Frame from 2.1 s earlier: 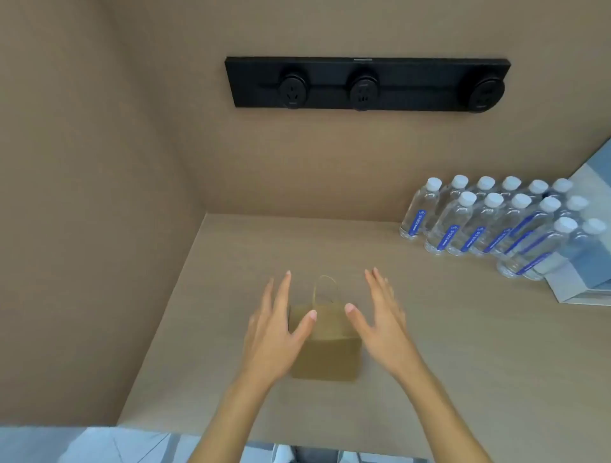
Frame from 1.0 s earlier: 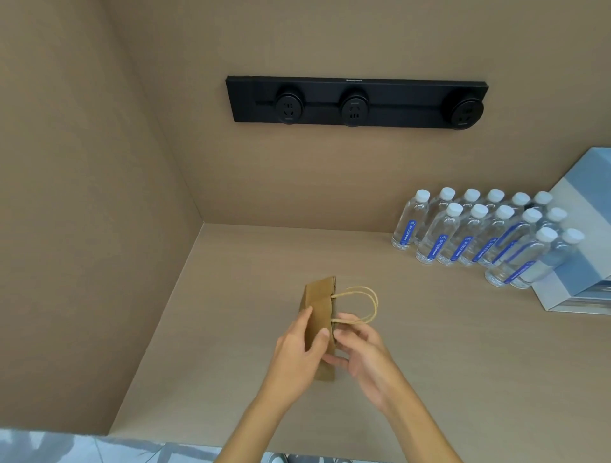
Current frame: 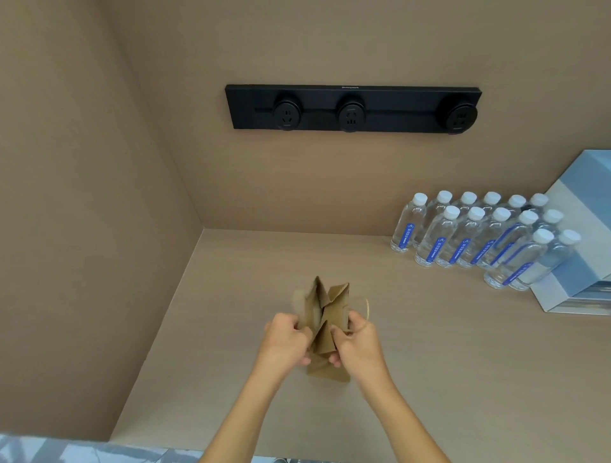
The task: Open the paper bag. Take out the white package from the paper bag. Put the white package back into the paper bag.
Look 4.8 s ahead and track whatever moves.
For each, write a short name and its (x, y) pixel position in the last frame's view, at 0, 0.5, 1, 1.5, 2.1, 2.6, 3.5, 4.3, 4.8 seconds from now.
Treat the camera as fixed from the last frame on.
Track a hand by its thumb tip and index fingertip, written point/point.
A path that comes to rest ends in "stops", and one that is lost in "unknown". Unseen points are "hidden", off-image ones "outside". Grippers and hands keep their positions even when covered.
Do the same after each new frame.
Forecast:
brown paper bag: (327, 329) (315, 333) (323, 344) (335, 352) (332, 340) (315, 338) (315, 338) (318, 347) (320, 346)
white soft package: hidden (318, 345) (318, 345) (317, 355) (316, 366) (347, 306) (337, 262) (330, 297) (330, 324)
left hand: (300, 335)/(303, 343) (272, 305)/(275, 304) (300, 338)/(293, 319) (286, 360)/(307, 317) (283, 353)/(307, 307) (283, 301)/(287, 285) (294, 251)/(318, 247) (292, 296)/(298, 299) (280, 339)/(292, 319)
right hand: (333, 331)/(330, 325) (330, 359)/(339, 324) (379, 372)/(364, 361) (350, 354)/(333, 329) (302, 341)/(298, 338) (353, 293)/(344, 298) (368, 243)/(347, 246) (329, 297)/(323, 279) (342, 322)/(335, 326)

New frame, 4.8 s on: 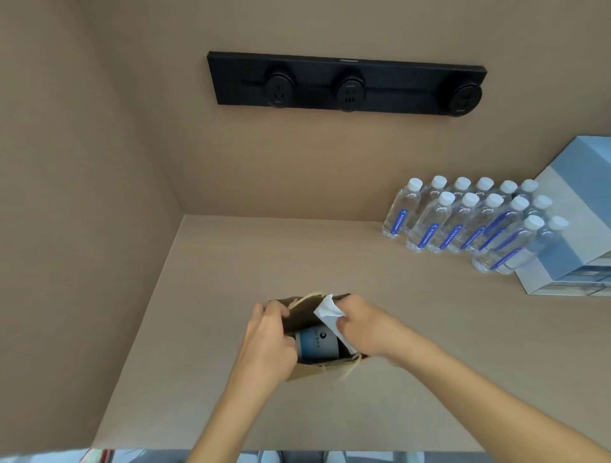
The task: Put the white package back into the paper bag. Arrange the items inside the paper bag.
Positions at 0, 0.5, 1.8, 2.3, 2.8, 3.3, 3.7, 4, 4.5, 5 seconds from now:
brown paper bag: (318, 339) (324, 347) (322, 348) (319, 339) (314, 333) (327, 336) (325, 333) (328, 326) (331, 344) (322, 339)
small blue and white cylindrical container: (317, 344) (317, 344) (317, 344) (317, 344) (317, 344) (317, 344) (306, 335) (300, 331) (317, 337) (317, 337)
left hand: (278, 336)/(290, 315) (294, 356)/(296, 307) (292, 361)/(291, 311) (288, 355)/(284, 305) (288, 350)/(284, 301) (297, 353)/(297, 305) (298, 351)/(301, 303) (299, 344)/(304, 295) (307, 321)/(301, 283) (293, 291)/(315, 301)
right hand: (344, 317)/(336, 320) (294, 346)/(292, 341) (287, 347)/(293, 355) (318, 335)/(313, 327) (344, 325)/(344, 333) (325, 349)/(321, 343) (315, 343)/(316, 336) (317, 342)/(320, 346) (321, 322)/(316, 329) (375, 307)/(361, 302)

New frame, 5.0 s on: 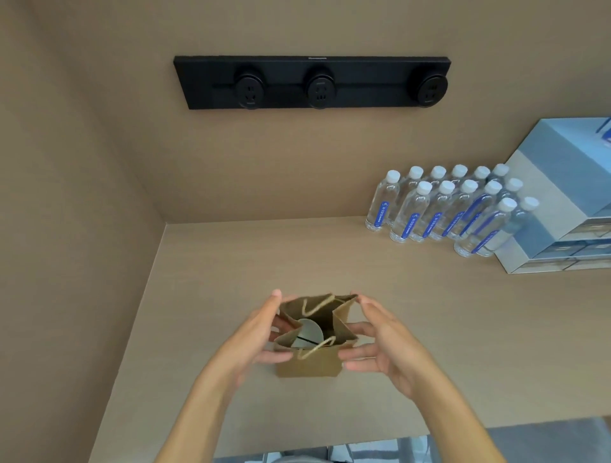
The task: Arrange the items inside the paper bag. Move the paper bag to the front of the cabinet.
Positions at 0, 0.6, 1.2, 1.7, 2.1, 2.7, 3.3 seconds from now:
brown paper bag: (313, 336) (316, 350) (342, 367) outside outside outside outside
left hand: (279, 291)/(302, 299) (302, 349)/(303, 324) (319, 351)/(314, 363) outside outside outside outside
right hand: (361, 300)/(348, 296) (336, 343)/(336, 317) (369, 359)/(370, 363) outside outside outside outside

